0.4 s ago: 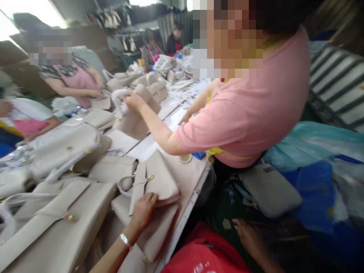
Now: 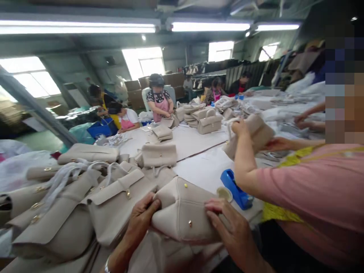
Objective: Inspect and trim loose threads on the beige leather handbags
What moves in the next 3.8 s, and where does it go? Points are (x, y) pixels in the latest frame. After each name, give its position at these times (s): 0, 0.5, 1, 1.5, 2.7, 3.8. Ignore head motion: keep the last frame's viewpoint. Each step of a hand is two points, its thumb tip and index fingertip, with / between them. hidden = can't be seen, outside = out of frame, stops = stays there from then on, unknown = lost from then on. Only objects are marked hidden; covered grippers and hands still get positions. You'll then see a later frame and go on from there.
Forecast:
small beige leather handbag with gold clasp: (185, 212) (174, 235) (174, 228) (170, 222) (180, 227) (181, 228)
left hand: (160, 200)/(162, 206) (156, 227)/(161, 228) (156, 226)/(163, 222) (148, 220)/(151, 213) (155, 214)/(153, 205) (158, 215)/(155, 205)
right hand: (213, 214)/(208, 209) (175, 205)/(171, 204) (169, 198)/(171, 200) (164, 195)/(163, 197) (207, 198)/(206, 200) (209, 195)/(208, 198)

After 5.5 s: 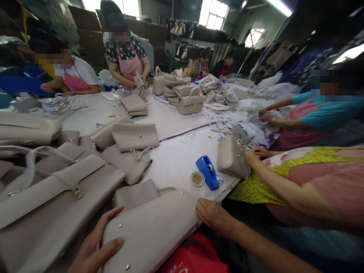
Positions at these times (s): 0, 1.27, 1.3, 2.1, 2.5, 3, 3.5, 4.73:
small beige leather handbag with gold clasp: (151, 231) (152, 238) (152, 238) (155, 236) (154, 236) (156, 235) (163, 232) (165, 201)
left hand: (119, 233)/(118, 211) (125, 226)/(124, 206) (125, 226)/(125, 206) (128, 222)/(129, 202) (131, 219)/(130, 201) (125, 226)/(124, 206) (125, 248)/(125, 213) (133, 215)/(136, 221)
right hand: (198, 212)/(198, 216) (203, 216)/(197, 215) (203, 215)/(198, 215) (198, 208)/(197, 210) (197, 204)/(198, 206) (196, 201)/(195, 205) (137, 216)/(135, 220) (140, 221)/(135, 225)

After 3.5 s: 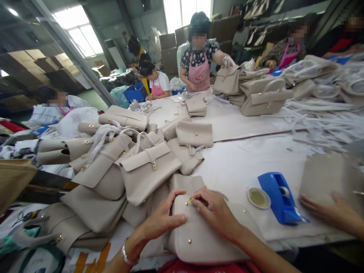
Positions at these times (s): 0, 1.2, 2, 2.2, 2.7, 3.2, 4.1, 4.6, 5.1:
small beige leather handbag with gold clasp: (210, 230) (214, 202) (214, 202) (214, 202) (219, 196) (208, 183) (213, 179) stops
left hand: (184, 220)/(184, 194) (191, 199)/(191, 205) (198, 234)/(204, 244) (203, 245)/(206, 243) (212, 222)/(221, 215) (187, 165)/(186, 161) (190, 185)/(189, 187) (200, 181)/(202, 167) (210, 171)/(208, 172)
right hand: (195, 201)/(192, 203) (197, 206)/(191, 207) (201, 236)/(201, 245) (224, 246)/(226, 261) (260, 269)/outside (254, 239)/(256, 251) (218, 176)/(217, 180) (214, 174)/(214, 177) (216, 171)/(217, 175)

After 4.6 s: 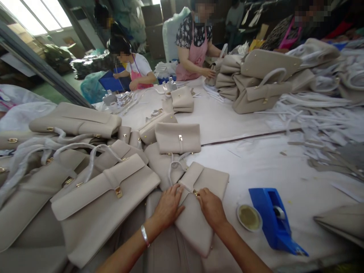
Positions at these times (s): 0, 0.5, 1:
small beige leather handbag with gold clasp: (200, 205) (200, 202) (198, 214)
left hand: (182, 206)/(184, 187) (195, 190)/(193, 190) (185, 184)/(185, 187)
right hand: (199, 196)/(199, 198) (202, 190)/(202, 194) (204, 203)/(199, 204)

